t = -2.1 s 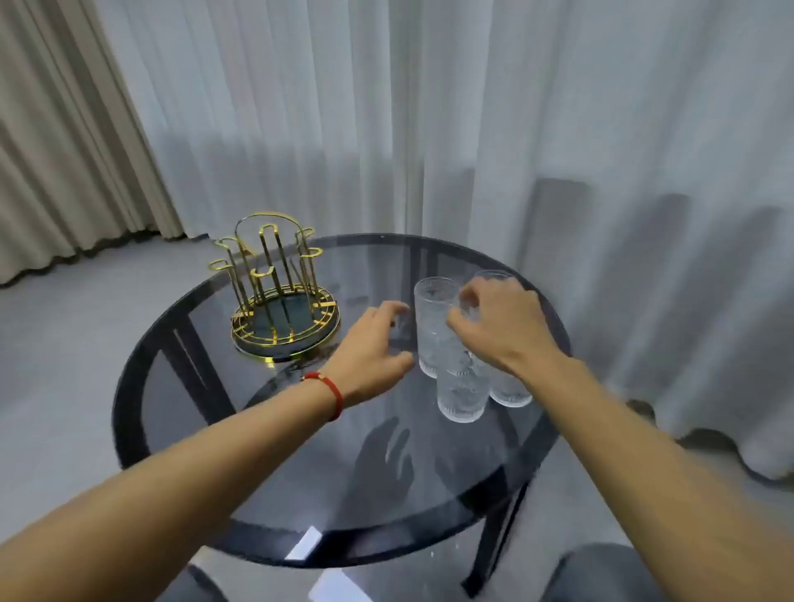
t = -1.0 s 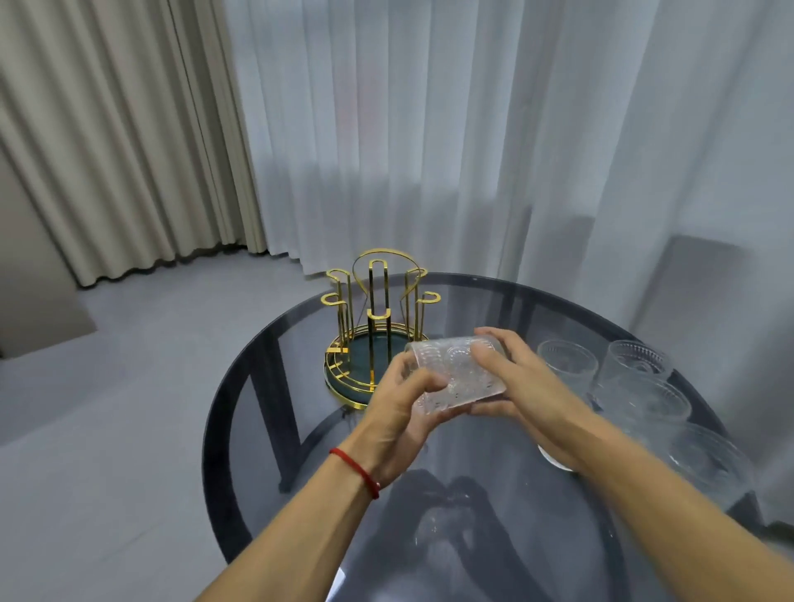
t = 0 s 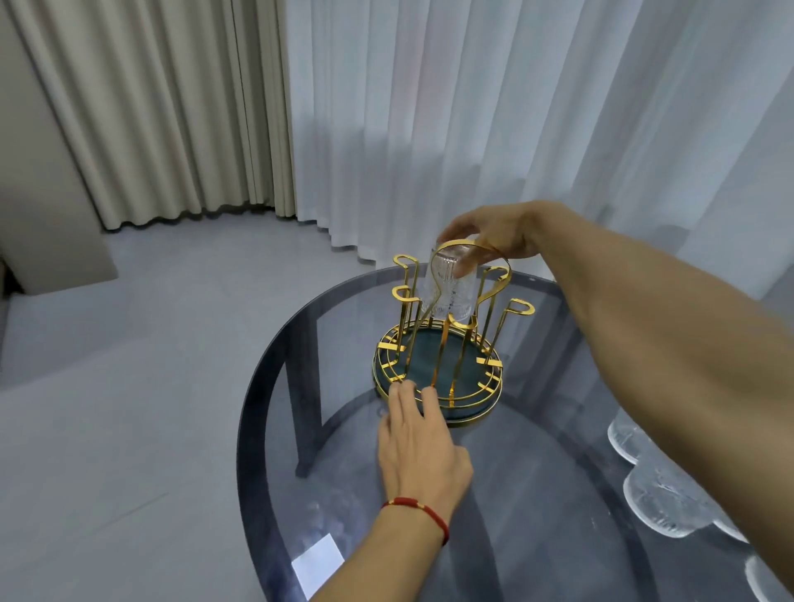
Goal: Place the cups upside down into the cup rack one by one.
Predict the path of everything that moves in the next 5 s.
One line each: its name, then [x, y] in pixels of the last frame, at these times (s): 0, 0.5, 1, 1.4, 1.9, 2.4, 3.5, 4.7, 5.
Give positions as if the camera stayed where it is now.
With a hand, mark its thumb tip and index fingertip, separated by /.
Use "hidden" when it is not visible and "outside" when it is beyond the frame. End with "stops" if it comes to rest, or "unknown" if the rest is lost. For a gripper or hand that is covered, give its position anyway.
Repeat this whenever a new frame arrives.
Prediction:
clear ribbed glass cup: [672, 490] [672, 490] [680, 494] [671, 468] [587, 456] [610, 302] [508, 277] [500, 309] [500, 309]
clear ribbed glass cup: [772, 578] [772, 578] [772, 578] [772, 578] [772, 578] [772, 578] [772, 578] [772, 578] outside
left hand: [450, 442]/[433, 393] [453, 440]/[435, 396] [557, 480]/[563, 452] [645, 495]/[625, 457] [584, 452]/[559, 423] [484, 442]/[463, 405] [471, 461]/[458, 392] [565, 503]/[571, 464] [607, 517]/[614, 496]
right hand: [456, 278]/[439, 247] [509, 251]/[495, 240] [654, 488]/[713, 438] [663, 515]/[677, 423] [620, 456]/[599, 398] [650, 288]/[659, 237] [498, 272]/[507, 235] [705, 550]/[717, 486] outside

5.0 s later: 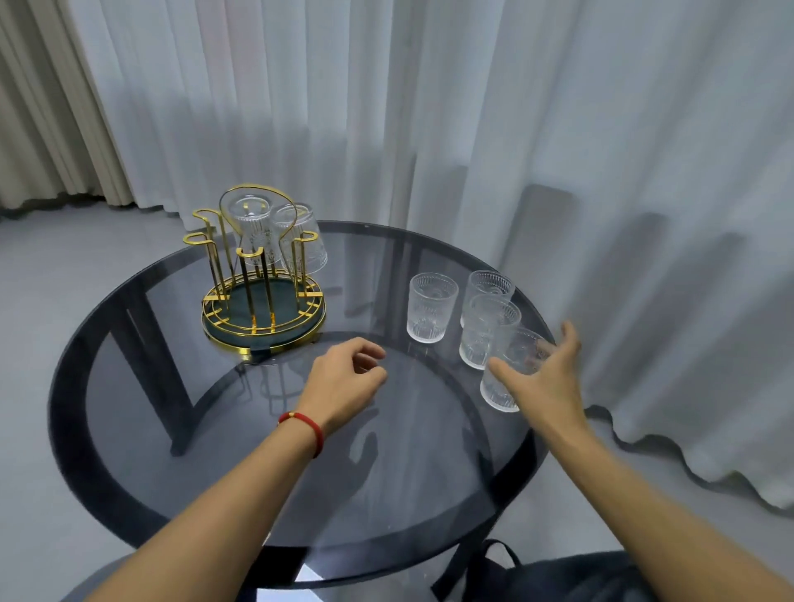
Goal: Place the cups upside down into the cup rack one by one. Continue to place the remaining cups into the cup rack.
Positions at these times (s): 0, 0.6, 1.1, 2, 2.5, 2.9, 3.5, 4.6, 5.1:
clear ribbed glass cup: [515, 370] [407, 378] [341, 317] [192, 197] [205, 241] [204, 232] stops
clear ribbed glass cup: [488, 331] [488, 331] [488, 331] hidden hidden hidden [498, 329] [366, 337] [289, 234]
left hand: [376, 371]/[382, 357] [431, 375]/[414, 338] [273, 318]/[272, 297] [274, 365]/[259, 321] [277, 369]/[260, 324] [277, 367]/[258, 315] [347, 369]/[354, 334] [360, 330]/[347, 310] [296, 371]/[296, 333]
right hand: [489, 361]/[558, 323] [387, 418]/[400, 332] [364, 300]/[367, 284] [169, 164]/[206, 163] [185, 231]/[202, 200] [223, 216]/[214, 195] [444, 330]/[466, 291] [372, 340]/[377, 306] [289, 213]/[309, 178]

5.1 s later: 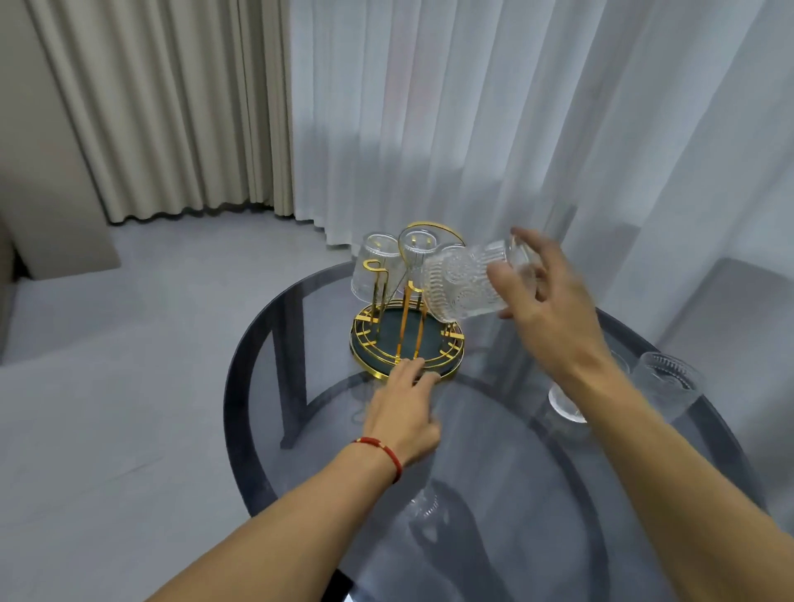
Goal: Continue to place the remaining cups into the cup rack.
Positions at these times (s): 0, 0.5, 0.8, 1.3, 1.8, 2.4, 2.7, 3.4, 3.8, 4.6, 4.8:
clear ribbed glass cup: [478, 279] [379, 267] [374, 293] stops
clear ribbed glass cup: [577, 392] [577, 392] [577, 392] [577, 392] [577, 392] [556, 388] [483, 397] [488, 375] [531, 293] [460, 302] [458, 305]
left hand: [432, 412]/[437, 372] [423, 415]/[431, 371] [426, 412]/[433, 370] [429, 409]/[432, 374] [441, 394]/[445, 364] [479, 398]/[480, 370] [519, 402]/[501, 357] [446, 364]/[443, 348] [432, 410]/[424, 368] [433, 411]/[424, 388] [432, 410]/[423, 393]
right hand: [493, 261]/[510, 227] [368, 241]/[406, 228] [357, 271]/[395, 240] [404, 295]/[409, 266] [546, 376]/[588, 328] [529, 395]/[560, 338] [469, 436]/[472, 358] [515, 355]/[507, 358] [552, 276]/[573, 265] [444, 277]/[477, 258] [437, 283]/[472, 262]

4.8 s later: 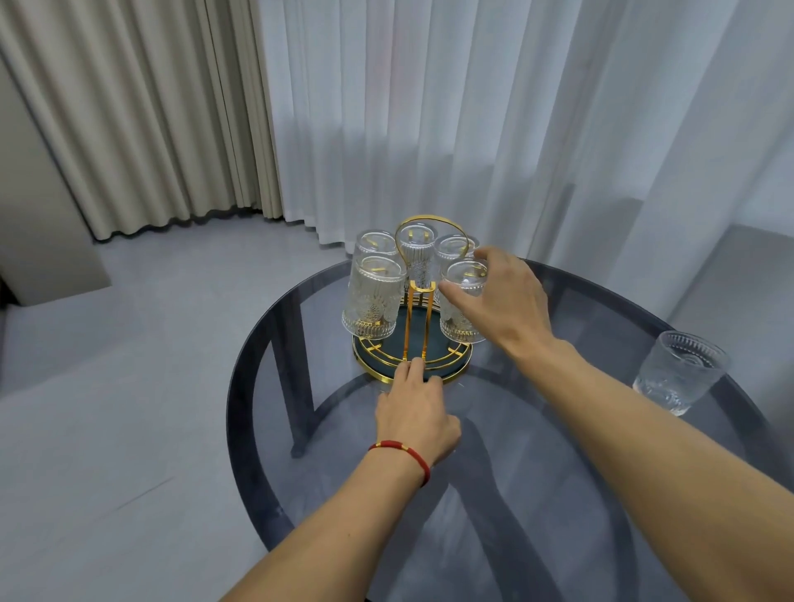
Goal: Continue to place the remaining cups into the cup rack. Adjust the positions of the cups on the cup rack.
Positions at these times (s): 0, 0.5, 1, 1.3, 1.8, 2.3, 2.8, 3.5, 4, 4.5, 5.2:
clear ribbed glass cup: [679, 372] [679, 372] [678, 372] [664, 371] [510, 412] [502, 361] [430, 269] [423, 290] [417, 315] stops
left hand: [446, 413]/[435, 394] [457, 407]/[448, 382] [495, 414]/[502, 401] [500, 419]/[507, 406] [536, 389]/[501, 375] [430, 360]/[438, 362] [431, 410]/[429, 368] [434, 413]/[431, 376] [453, 414]/[441, 368] [473, 417]/[462, 369] [465, 411]/[453, 373]
right hand: [440, 279]/[475, 253] [510, 314]/[520, 284] [637, 388]/[717, 390] [630, 378]/[686, 381] [503, 455]/[508, 376] [518, 353]/[528, 309] [430, 253]/[445, 208] [408, 268]/[416, 235] [408, 294]/[418, 265] [477, 324]/[475, 267] [494, 313]/[480, 273]

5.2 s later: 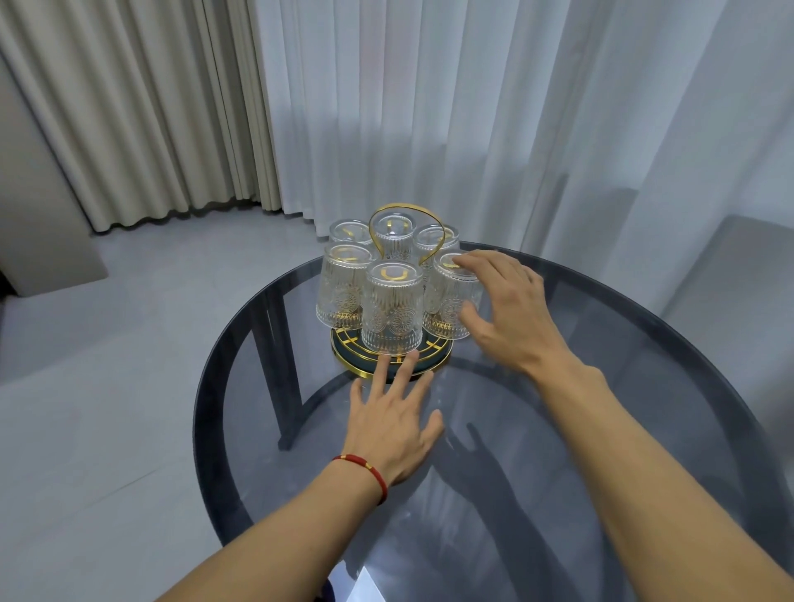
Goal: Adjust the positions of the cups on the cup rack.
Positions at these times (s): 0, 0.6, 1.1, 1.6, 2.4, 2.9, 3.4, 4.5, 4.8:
clear ribbed glass cup: [393, 240] [393, 240] [393, 240] [393, 240] [393, 240] [393, 237] [390, 235] [382, 231] [361, 221]
clear ribbed glass cup: [435, 248] [435, 248] [433, 249] [441, 246] [438, 245] [418, 237] stops
left hand: [438, 405]/[429, 366] [429, 407]/[423, 371] [428, 404]/[421, 370] stops
right hand: [467, 305]/[453, 264] [480, 286]/[473, 257] [461, 210]/[455, 195] [469, 214]/[436, 233] [473, 214]/[443, 229] [433, 163]/[405, 208] [394, 164]/[391, 229] [391, 166]/[390, 213] [388, 186]/[384, 194]

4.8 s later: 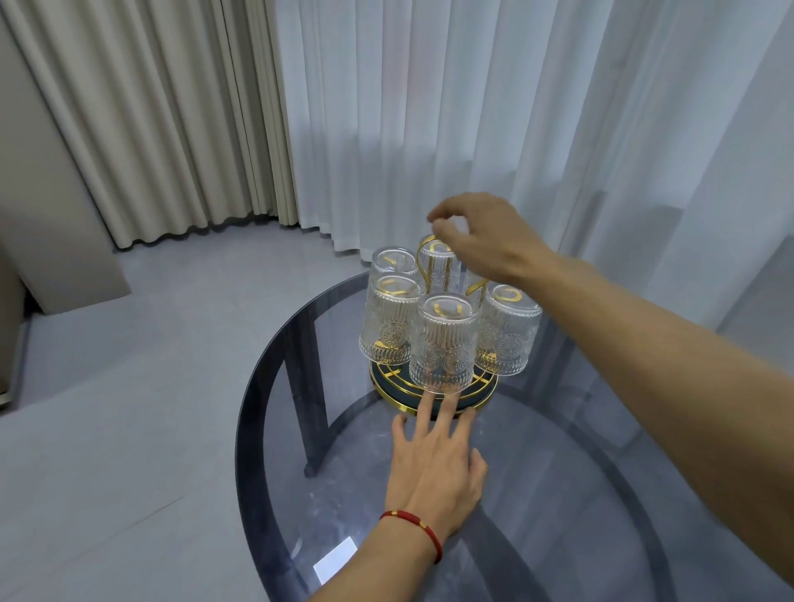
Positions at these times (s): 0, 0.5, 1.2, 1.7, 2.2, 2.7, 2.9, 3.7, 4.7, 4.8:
right hand: [439, 217]/[430, 223] [384, 235]/[390, 264] [372, 228]/[385, 253] [373, 219]/[382, 251] [381, 213]/[384, 241] [411, 214]/[413, 223] [390, 299]/[414, 279] [368, 311]/[405, 286] [439, 307]/[450, 281] [429, 333]/[440, 291]

